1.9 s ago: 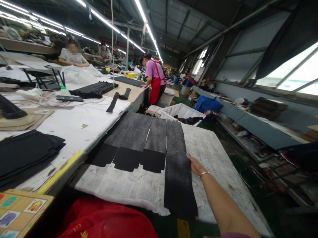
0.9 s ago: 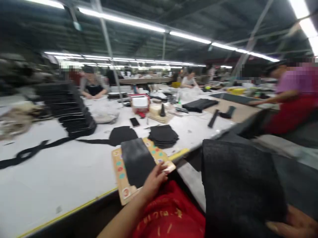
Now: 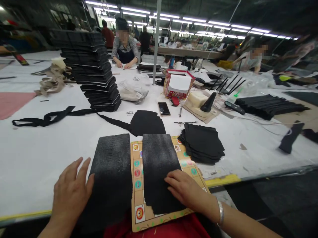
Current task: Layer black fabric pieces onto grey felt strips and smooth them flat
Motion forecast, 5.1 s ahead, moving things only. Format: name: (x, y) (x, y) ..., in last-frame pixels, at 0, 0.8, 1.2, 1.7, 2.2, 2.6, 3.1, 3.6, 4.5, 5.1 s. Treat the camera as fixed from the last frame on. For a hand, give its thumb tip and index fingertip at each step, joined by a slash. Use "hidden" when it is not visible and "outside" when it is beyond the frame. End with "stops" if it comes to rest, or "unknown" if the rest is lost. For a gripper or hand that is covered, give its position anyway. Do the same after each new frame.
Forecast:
left hand: (95, 173)/(91, 158) (149, 174)/(150, 169) (147, 175)/(149, 173) (151, 184)/(151, 176) (150, 185)/(150, 177) (152, 184)/(148, 172) (156, 184)/(155, 177) (161, 188)/(161, 173) (151, 186)/(148, 175) (150, 179)/(150, 167)
right hand: (171, 185)/(165, 180) (160, 172)/(161, 174) (164, 179)/(165, 174) (157, 174)/(161, 173) (160, 175)/(153, 173) (159, 178)/(154, 176) (177, 175)/(169, 172) (180, 175)/(171, 172) (174, 174)/(168, 172) (162, 176)/(162, 177)

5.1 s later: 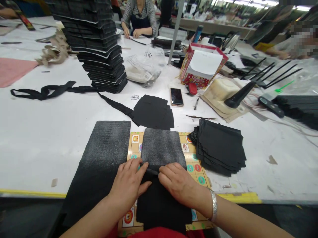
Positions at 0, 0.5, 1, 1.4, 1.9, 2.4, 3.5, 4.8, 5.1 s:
left hand: (147, 179)/(148, 165) (149, 185)/(150, 176) (148, 184)/(148, 174) (145, 180)/(142, 169) (157, 184)/(156, 171) (164, 193)/(165, 171) (149, 175)/(153, 162) (150, 179)/(150, 170) (153, 179)/(151, 164)
right hand: (162, 179)/(161, 181) (159, 175)/(164, 171) (159, 176)/(152, 170) (158, 177)/(152, 171) (186, 177)/(176, 172) (186, 183)/(176, 175) (164, 167)/(165, 170) (161, 173)/(155, 168) (161, 174)/(155, 168)

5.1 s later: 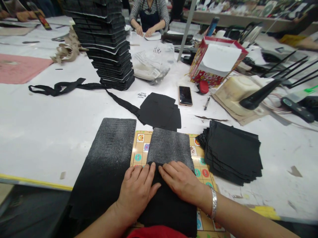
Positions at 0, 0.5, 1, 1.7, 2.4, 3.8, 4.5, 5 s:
black-grey fabric strip with notched corners: (169, 178) (170, 181) (171, 181) (170, 180) (169, 180) (170, 181) (169, 194) (170, 190)
left hand: (156, 181)/(155, 165) (162, 184)/(161, 171) (166, 187)/(168, 169) (167, 194)/(166, 169) (152, 168)/(159, 161) (154, 179)/(158, 170) (154, 197)/(155, 184) (155, 197)/(156, 183)
right hand: (165, 177)/(159, 169) (178, 178)/(170, 172) (193, 184)/(183, 175) (181, 185)/(173, 173) (173, 170)/(171, 172) (171, 169)/(173, 170) (170, 188)/(170, 191) (164, 182)/(167, 182)

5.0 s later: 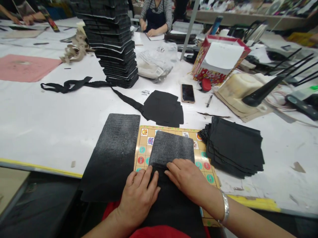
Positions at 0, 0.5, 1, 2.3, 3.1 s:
right hand: (167, 173)/(170, 173) (169, 178)/(162, 170) (174, 179)/(167, 172) (189, 182)/(181, 175) (183, 173)/(189, 171)

